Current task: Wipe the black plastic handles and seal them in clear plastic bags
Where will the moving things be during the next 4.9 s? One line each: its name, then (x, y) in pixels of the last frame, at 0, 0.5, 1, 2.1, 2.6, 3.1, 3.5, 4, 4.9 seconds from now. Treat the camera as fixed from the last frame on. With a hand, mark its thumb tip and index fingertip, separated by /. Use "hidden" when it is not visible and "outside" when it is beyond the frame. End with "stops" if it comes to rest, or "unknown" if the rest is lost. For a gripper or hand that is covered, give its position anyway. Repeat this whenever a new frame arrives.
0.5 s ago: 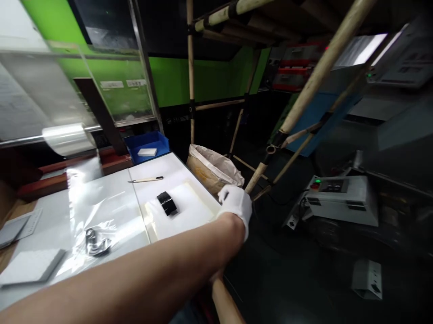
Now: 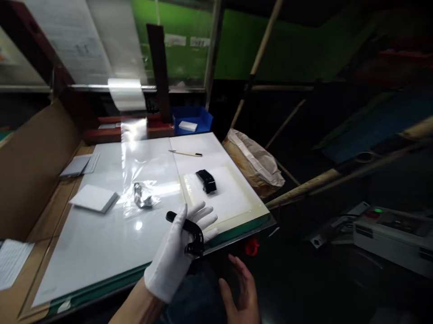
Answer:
black plastic handle: (189, 229) (125, 219) (141, 178) (139, 199) stops
black plastic handle: (140, 198) (140, 198) (140, 198) (137, 230) stops
slim craft knife: (186, 153) (186, 153) (186, 153) (186, 153) (179, 152) (180, 147) (160, 152) (164, 159) (186, 155)
clear plastic film wrap: (140, 189) (140, 189) (140, 189) (136, 217) (141, 219) (142, 219) (136, 214) (147, 212) (135, 213)
left hand: (182, 201)/(206, 200) (130, 225)/(156, 220) (127, 217)/(130, 206) (125, 237)/(124, 244) (135, 195)/(138, 198) (149, 208)/(141, 193) (130, 173)/(122, 152) (133, 177)/(129, 155) (125, 177)/(134, 177)
right hand: (224, 275)/(235, 258) (145, 212)/(142, 207) (128, 171)/(131, 171) (158, 222)/(156, 224) (180, 155)/(179, 154) (180, 149)/(180, 150) (156, 153)/(154, 153) (159, 156)/(159, 159) (140, 170)/(139, 170)

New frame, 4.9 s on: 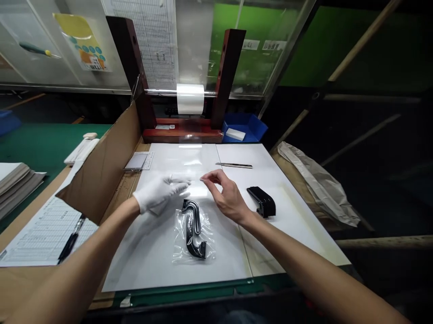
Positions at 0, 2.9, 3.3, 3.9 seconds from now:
black plastic handle: (257, 202) (257, 202) (257, 202) (235, 224)
right hand: (206, 181)/(204, 180) (174, 285)/(164, 269) (263, 214)/(283, 200) (290, 240)/(286, 239)

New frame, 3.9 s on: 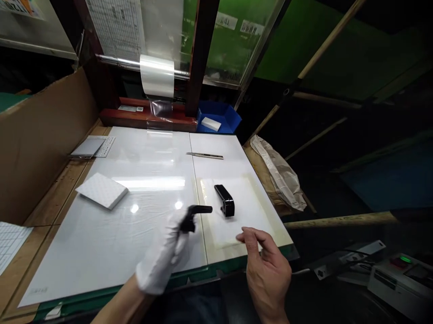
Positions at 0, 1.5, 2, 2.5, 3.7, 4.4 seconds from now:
black plastic handle: (191, 214) (83, 307) (103, 283) outside outside (85, 309)
white sponge pad: (102, 191) (96, 274) outside (110, 277) (79, 304) (124, 261)
left hand: (188, 205)/(195, 231) (100, 284)/(108, 269) outside/(91, 297) outside/(98, 299) (19, 322)/(93, 280) (38, 311)/(96, 271)
right hand: (240, 227)/(238, 225) (67, 322)/(52, 294) outside outside/(79, 309) (81, 320)/(65, 304) (113, 287)/(99, 269)

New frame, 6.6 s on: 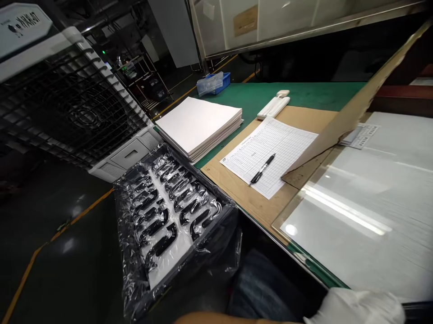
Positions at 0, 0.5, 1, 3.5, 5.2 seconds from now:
black plastic handle: hidden hidden (363, 323) outside hidden
white sponge pad: hidden hidden (403, 323) (354, 301) (357, 171)

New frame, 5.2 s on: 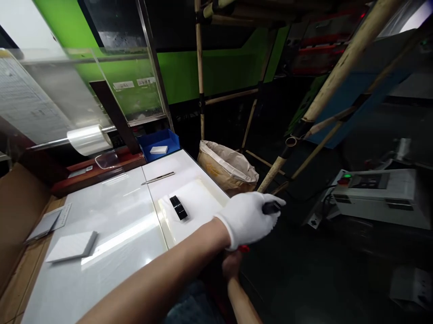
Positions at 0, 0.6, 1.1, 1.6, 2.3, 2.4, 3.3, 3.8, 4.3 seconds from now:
black plastic handle: (271, 208) (237, 209) (66, 287) (50, 319) (119, 241) stops
black plastic handle: (177, 209) (177, 209) (177, 209) (177, 209) (177, 209) (177, 209) (177, 209) (175, 208) outside
clear plastic film wrap: (107, 161) (107, 161) (107, 161) (106, 182) (93, 237) (94, 238) (119, 215) stops
left hand: (272, 212)/(281, 202) (227, 221)/(227, 213) (71, 262)/(73, 255) (30, 288)/(51, 303) (93, 283)/(106, 260) (91, 297)/(105, 278) (97, 248)/(99, 238) (173, 210)/(177, 214) outside

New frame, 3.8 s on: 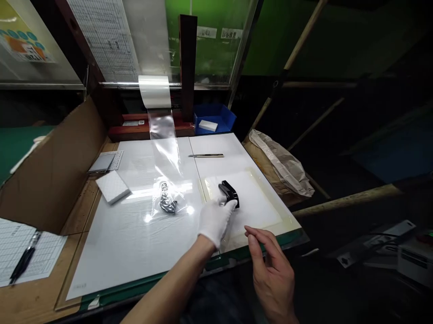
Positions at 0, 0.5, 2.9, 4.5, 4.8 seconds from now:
black plastic handle: (227, 193) (149, 281) (136, 305) (130, 284) (132, 285)
white sponge pad: (113, 187) (113, 187) (142, 299) (164, 243) (159, 248)
left hand: (237, 198)/(234, 202) (119, 282)/(141, 310) (132, 310)/(133, 290) (90, 293)/(128, 264) (97, 287)/(130, 265)
right hand: (249, 238)/(244, 229) (172, 262)/(173, 278) (132, 300)/(119, 287) (143, 280)/(126, 267) (144, 278)/(128, 262)

